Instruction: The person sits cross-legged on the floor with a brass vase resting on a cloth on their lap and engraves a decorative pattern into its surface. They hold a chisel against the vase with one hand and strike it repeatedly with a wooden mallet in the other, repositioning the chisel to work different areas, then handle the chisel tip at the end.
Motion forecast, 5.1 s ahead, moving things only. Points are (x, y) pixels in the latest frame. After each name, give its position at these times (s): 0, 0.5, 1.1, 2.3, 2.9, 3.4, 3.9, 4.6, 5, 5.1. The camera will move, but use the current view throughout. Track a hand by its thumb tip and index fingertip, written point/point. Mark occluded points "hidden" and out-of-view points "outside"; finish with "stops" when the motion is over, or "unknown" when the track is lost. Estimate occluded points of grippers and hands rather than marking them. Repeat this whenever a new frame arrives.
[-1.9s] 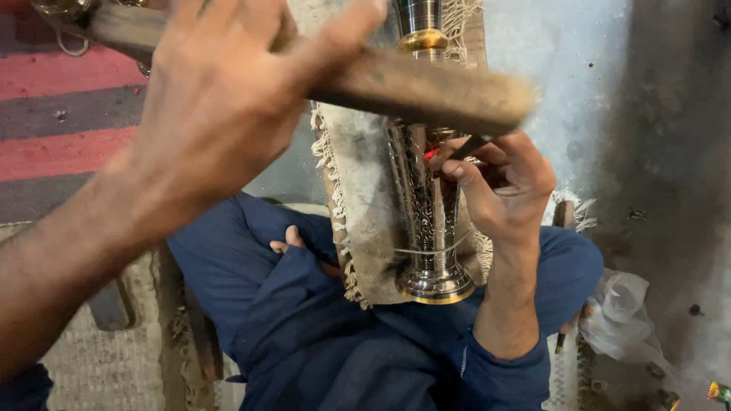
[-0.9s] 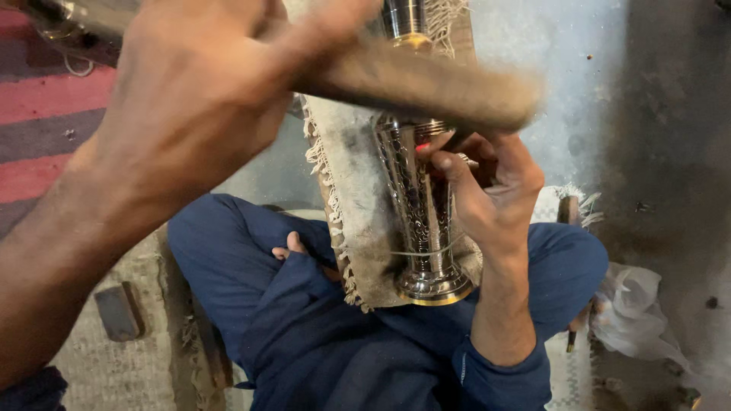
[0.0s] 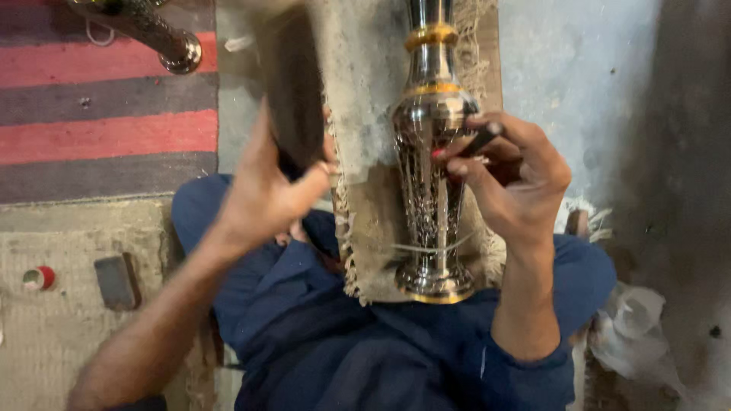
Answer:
wooden mallet stick: (295, 97) (365, 65) (322, 87) (324, 67) (320, 64) (282, 94) (329, 70) (325, 112) (326, 113) (338, 99)
dark metal chisel: (474, 145) (471, 144) (466, 151) (471, 150) (459, 145) (462, 150) (462, 151) (459, 155) stops
left hand: (327, 164)/(317, 97) (303, 91)/(351, 22) (302, 92)/(364, 29) (300, 70)/(359, 20) (302, 58)/(376, 15) (339, 165)/(324, 90) (292, 142)/(292, 46) (290, 99)/(355, 60) (279, 111)/(346, 66) (294, 104)/(354, 44)
right hand: (460, 153)/(479, 124) (453, 154)/(480, 123) (452, 154)/(473, 121) (457, 162)/(468, 131) (448, 157)/(464, 121) (451, 167)/(461, 129) (446, 165)/(466, 129) (447, 166)/(463, 130) (447, 168)/(460, 129) (449, 172)/(465, 128)

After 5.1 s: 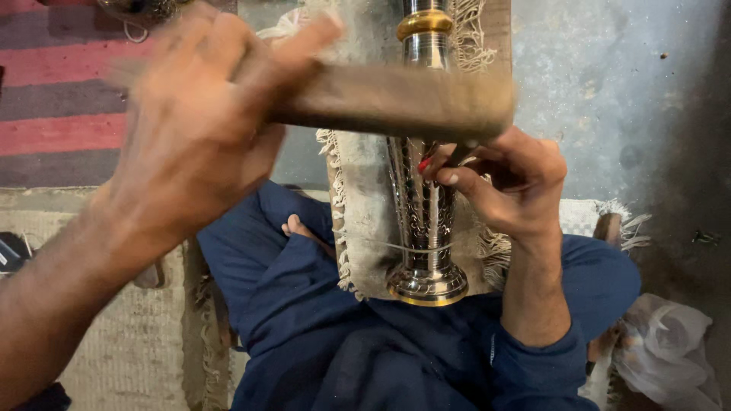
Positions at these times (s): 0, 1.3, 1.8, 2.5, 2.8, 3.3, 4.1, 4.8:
wooden mallet stick: (320, 94) (280, 47) (256, 137) (297, 160) (306, 159) (313, 104) (314, 133) (291, 231)
dark metal chisel: (457, 155) (450, 147) (503, 155) (500, 149) (469, 138) (475, 133) (437, 132) (563, 139)
left hand: (279, 98)/(328, 36) (283, 100)/(309, 26) (328, 189)/(308, 134) (309, 212)/(297, 181) (318, 216)/(305, 174) (294, 166)/(283, 77) (288, 162)/(306, 89) (360, 265)/(351, 234)
right hand: (450, 170)/(465, 124) (443, 166)/(452, 126) (481, 175)/(509, 142) (474, 161)/(498, 128) (461, 154)/(467, 121) (469, 144)/(476, 117) (443, 154)/(434, 113) (540, 152)/(569, 110)

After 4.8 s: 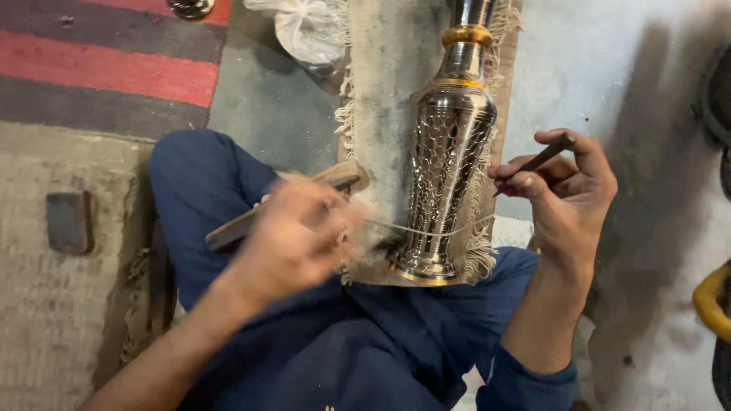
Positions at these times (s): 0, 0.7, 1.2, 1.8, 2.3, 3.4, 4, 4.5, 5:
wooden mallet stick: (286, 205) (286, 205) (312, 146) (478, 76) (483, 63) (530, 73) (525, 58) (522, 47) (320, 89)
dark metal chisel: (535, 163) (500, 156) (494, 167) (490, 168) (496, 164) (493, 164) (490, 161) (487, 161) (512, 160)
left hand: (348, 249)/(356, 215) (374, 261)/(415, 231) (300, 189)/(304, 137) (456, 44)/(533, 19) (436, 31)/outside (436, 51)/(520, 18) unknown
right hand: (516, 170)/(542, 142) (489, 156)/(513, 142) (474, 163)/(508, 159) (465, 170)/(503, 160) (477, 160)/(512, 154) (473, 161)/(504, 154) (469, 161)/(498, 153) (466, 162)/(494, 151) (496, 161)/(519, 144)

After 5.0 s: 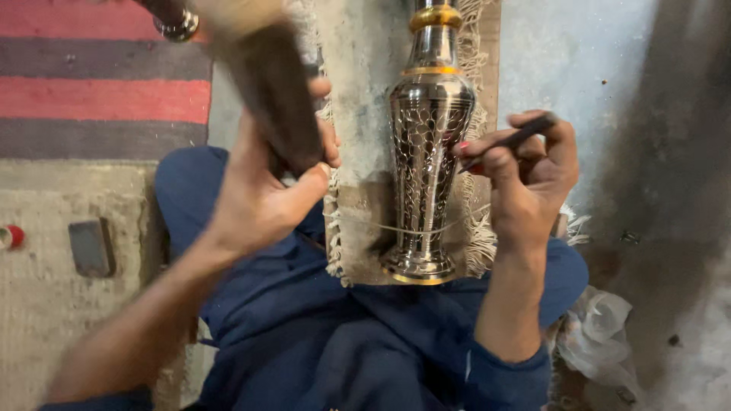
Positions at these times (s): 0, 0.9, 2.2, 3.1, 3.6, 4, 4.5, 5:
wooden mallet stick: (280, 97) (318, 123) (339, 76) (335, 107) (322, 101) (313, 103) (267, 118) (272, 203)
dark metal chisel: (508, 142) (443, 133) (439, 141) (441, 143) (447, 138) (442, 134) (583, 84) (533, 151)
left hand: (329, 162)/(318, 79) (291, 179)/(296, 97) (273, 112)/(339, 63) (293, 104)/(347, 37) (279, 114)/(344, 43) (275, 116)/(319, 48) (254, 178)/(250, 106) (370, 234)/(373, 199)
right hand: (491, 145)/(515, 123) (433, 150)/(439, 116) (430, 158)/(434, 122) (436, 156)/(433, 130) (440, 147)/(443, 116) (436, 146)/(438, 111) (556, 100)/(579, 69) (515, 159)/(535, 132)

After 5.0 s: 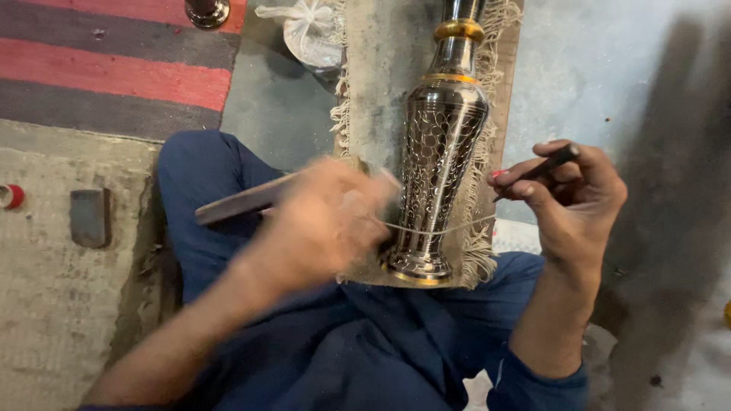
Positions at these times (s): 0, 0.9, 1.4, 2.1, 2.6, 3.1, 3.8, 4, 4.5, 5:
wooden mallet stick: (280, 191) (280, 191) (294, 165) (316, 138) (317, 110) (305, 132) (305, 111) (309, 110) (302, 97) (294, 145)
dark metal chisel: (537, 171) (445, 146) (434, 145) (433, 147) (433, 148) (432, 154) (430, 155) (432, 154) (435, 142) (446, 141)
left hand: (371, 233)/(379, 198) (346, 216)/(342, 194) (298, 210)/(286, 171) (300, 161)/(317, 86) (296, 154)/(310, 86) (279, 141)/(309, 82) (290, 143)/(303, 75) (285, 144)/(296, 71) (303, 154)/(290, 74) (284, 165)/(302, 98)
right hand: (519, 176)/(540, 153) (445, 167)/(437, 131) (431, 161)/(431, 122) (427, 164)/(430, 123) (425, 169)/(428, 132) (426, 170)/(423, 139) (430, 169)/(420, 141) (430, 169)/(421, 142) (432, 161)/(431, 122) (440, 153)/(435, 118)

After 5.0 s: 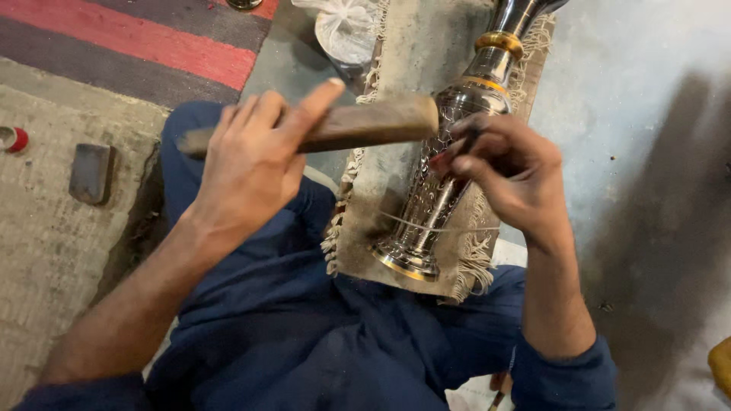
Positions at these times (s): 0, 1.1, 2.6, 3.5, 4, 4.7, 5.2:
wooden mallet stick: (314, 129) (309, 129) (321, 75) (335, 117) (305, 150) (292, 183) (292, 183)
dark metal chisel: (463, 148) (447, 133) (446, 138) (441, 142) (568, 151) (277, 265) (216, 245)
left hand: (300, 148)/(331, 83) (300, 145)/(326, 85) (317, 129)/(321, 55) (315, 138)/(316, 71) (285, 185)/(305, 133) (261, 276)/(259, 266) (198, 254)/(210, 244)
right hand: (455, 159)/(456, 124) (442, 154)/(444, 113) (448, 155)/(451, 118) (443, 159)/(442, 121) (538, 158)/(557, 137) (299, 266)/(299, 245) (233, 233)/(230, 229)

